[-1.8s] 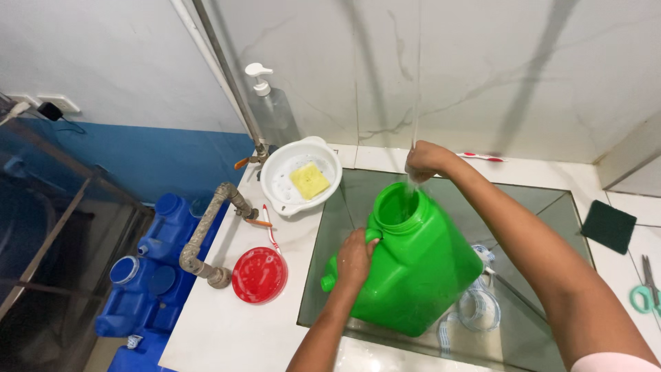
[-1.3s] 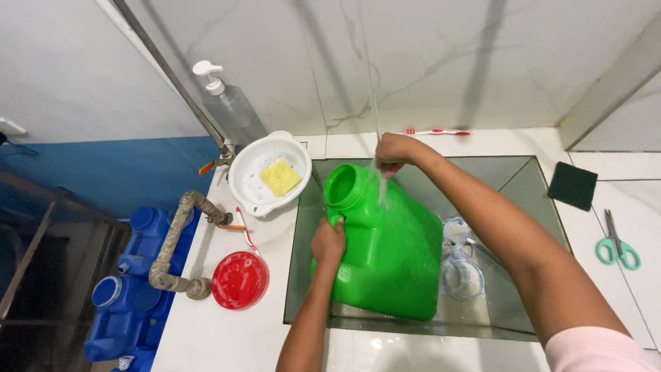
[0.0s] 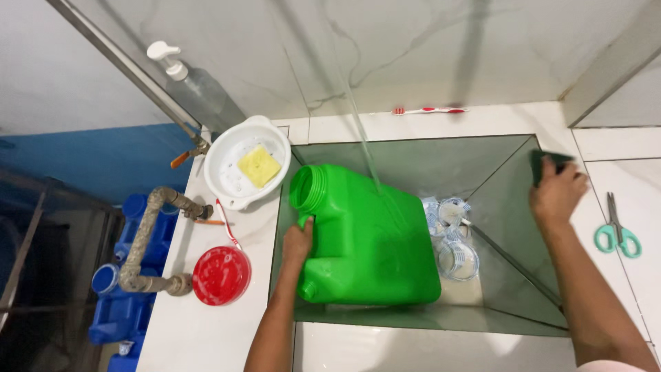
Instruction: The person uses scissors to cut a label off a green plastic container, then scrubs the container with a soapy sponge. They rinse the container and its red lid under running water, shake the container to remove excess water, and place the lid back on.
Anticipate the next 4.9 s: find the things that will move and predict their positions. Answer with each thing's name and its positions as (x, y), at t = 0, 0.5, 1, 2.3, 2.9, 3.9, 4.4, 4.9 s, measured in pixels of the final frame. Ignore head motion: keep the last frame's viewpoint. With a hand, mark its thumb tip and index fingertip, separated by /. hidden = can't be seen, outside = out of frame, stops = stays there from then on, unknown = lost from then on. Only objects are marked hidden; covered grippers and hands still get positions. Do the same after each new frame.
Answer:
green plastic jerrycan: (364, 238) (360, 239) (361, 238) (388, 238) (397, 246) (290, 239) (250, 243) (321, 213)
dark green scouring pad: (550, 165) (402, 240) (396, 234) (518, 132) stops
left hand: (311, 219)/(302, 233) (312, 219)/(302, 234) (312, 220)/(303, 236) (359, 210)/(343, 192) (347, 229)/(353, 223) (189, 326)/(224, 299) (163, 339)/(193, 308) (129, 301)/(168, 269)
right hand: (528, 184)/(543, 164) (399, 263)/(396, 236) (403, 253)/(395, 229) (356, 148)/(355, 153) (365, 219)/(359, 190) (253, 57)/(286, 41) (244, 65)/(279, 54) (467, 114)/(466, 94)

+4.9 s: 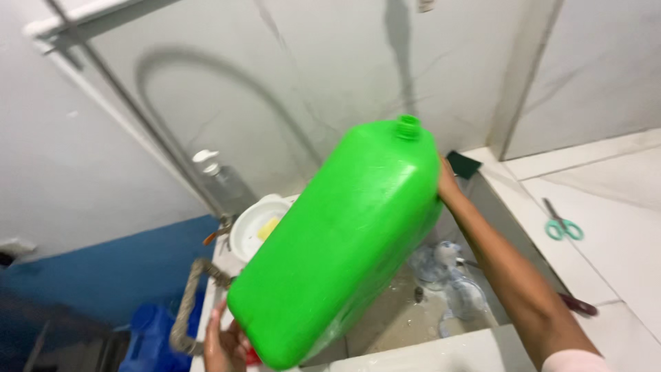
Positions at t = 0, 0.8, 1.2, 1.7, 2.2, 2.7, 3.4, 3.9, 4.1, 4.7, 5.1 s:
green plastic jerrycan: (336, 240) (414, 189) (396, 255) (378, 268) (390, 247) (372, 265) (318, 282) (322, 279) (319, 275) (377, 264) (386, 264)
dark green scouring pad: (463, 164) (463, 164) (463, 164) (463, 164) (463, 164) (462, 161) (409, 277) (441, 218) (452, 199) (480, 149) (466, 157)
left hand: (217, 310)/(235, 292) (386, 143)/(366, 119) (354, 231)/(339, 221) (354, 255)/(340, 251) (378, 234)/(364, 226) (317, 285)/(308, 264) (245, 321)/(239, 303) (247, 313)/(248, 297) (245, 311)/(243, 291) (331, 277)/(322, 256) (354, 262)/(351, 252)
right hand: (412, 154)/(409, 145) (458, 203)/(455, 197) (413, 207)/(416, 192) (351, 198)/(353, 204) (351, 192)/(348, 197) (463, 179)/(461, 168) (398, 220)/(374, 241) (391, 208)/(373, 220) (399, 238)/(385, 247) (444, 170)/(441, 159) (347, 197)/(348, 203)

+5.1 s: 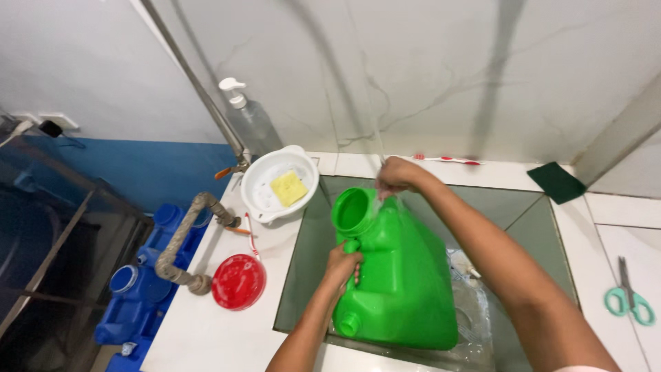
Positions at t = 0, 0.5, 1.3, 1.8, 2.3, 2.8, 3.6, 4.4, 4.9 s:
green plastic jerrycan: (398, 271) (408, 267) (395, 268) (326, 231) (299, 236) (402, 196) (483, 225) (492, 234) (496, 228)
orange pipe valve lever: (241, 230) (241, 230) (241, 230) (241, 230) hidden hidden (242, 217) (214, 214) (228, 234)
left hand: (363, 256)/(363, 243) (380, 230)/(378, 221) (322, 263)/(332, 267) (232, 303)/(260, 290) (177, 306)/(208, 293) (193, 246)/(210, 225) (237, 203)/(238, 204) (222, 210)/(211, 204) (251, 233)/(225, 219)
right hand: (381, 181)/(379, 187) (385, 182)/(383, 186) (369, 227)/(365, 197) (324, 104)/(337, 83) (324, 112)/(344, 105) (456, 159)/(460, 162) (435, 248)/(428, 243) (431, 259)/(427, 247) (432, 262)/(431, 245)

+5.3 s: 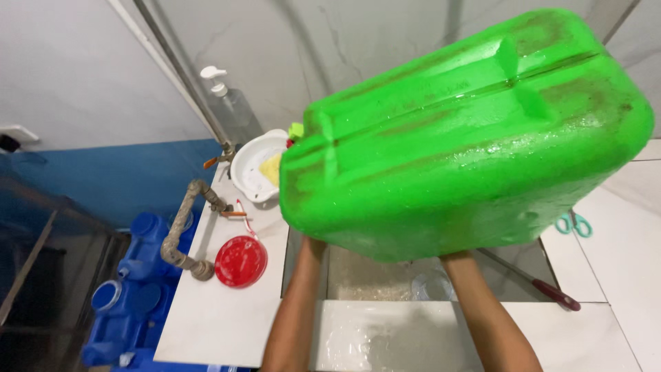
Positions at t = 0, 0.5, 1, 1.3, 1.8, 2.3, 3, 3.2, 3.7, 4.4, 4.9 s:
green plastic jerrycan: (460, 150) (454, 174) (429, 210) (397, 237) (389, 242) (409, 238) (451, 256) stops
large red lid: (241, 261) (241, 261) (241, 261) (241, 261) (241, 261) (241, 261) (241, 261) (248, 253) (347, 180) (369, 174) (364, 158)
left hand: (306, 189)/(313, 189) (257, 186)/(251, 173) (404, 206)/(401, 197) (364, 241)/(360, 231) (323, 234)/(314, 239) (366, 244)/(364, 231) (306, 246)/(280, 214) (275, 263)/(250, 225) (335, 166)/(359, 176) (378, 162)/(379, 160) (368, 193)/(375, 185)
right hand: (417, 195)/(416, 179) (507, 186)/(516, 165) (423, 199)/(423, 163) (502, 193)/(501, 174) (454, 212)/(461, 203) (485, 188)/(483, 209) (374, 150)/(376, 155) (375, 146)/(374, 149) (366, 133)/(366, 136) (370, 131)/(367, 138) (368, 138)/(372, 141)

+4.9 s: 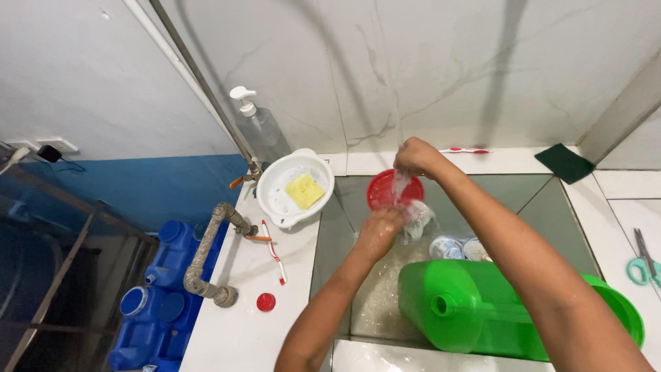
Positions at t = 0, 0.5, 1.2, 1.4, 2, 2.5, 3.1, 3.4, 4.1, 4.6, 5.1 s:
large red lid: (395, 192) (413, 183) (400, 191) (402, 185) (409, 189) (476, 188) (401, 197) (387, 179) (460, 185) (613, 286) (616, 341)
small red cap: (265, 302) (265, 302) (265, 302) hidden hidden hidden hidden hidden (392, 173) (437, 292) (448, 308)
left hand: (396, 224)/(404, 215) (407, 195)/(406, 195) (300, 258)/(299, 251) (279, 295)/(271, 285) (383, 184)/(387, 185) (406, 185)/(405, 183) (249, 184)/(243, 182) (253, 182)/(249, 175) (392, 167)/(396, 166) (439, 297)/(429, 279) (444, 287)/(425, 302)
right hand: (398, 164)/(402, 168) (401, 158)/(397, 162) (418, 212)/(403, 205) (416, 210)/(397, 200) (427, 212)/(410, 203) (479, 181)/(481, 180) (410, 223)/(398, 212) (407, 209)/(393, 197) (481, 175)/(484, 172) (655, 275)/(633, 266) (561, 304)/(575, 270)

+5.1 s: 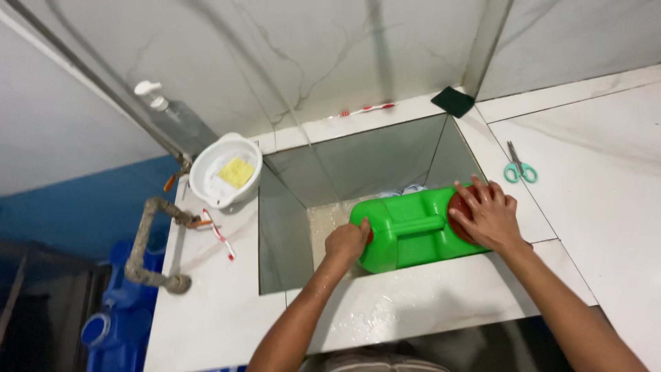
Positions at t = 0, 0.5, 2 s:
green plastic jerrycan: (418, 227) (418, 227) (341, 215)
large red lid: (473, 215) (471, 212) (298, 164)
small red cap: (369, 235) (363, 229) (286, 255)
left hand: (367, 221)/(357, 241) (367, 224)/(354, 220) (300, 200)/(294, 205)
right hand: (452, 210)/(459, 182) (470, 194)/(481, 186) (307, 138)/(307, 145)

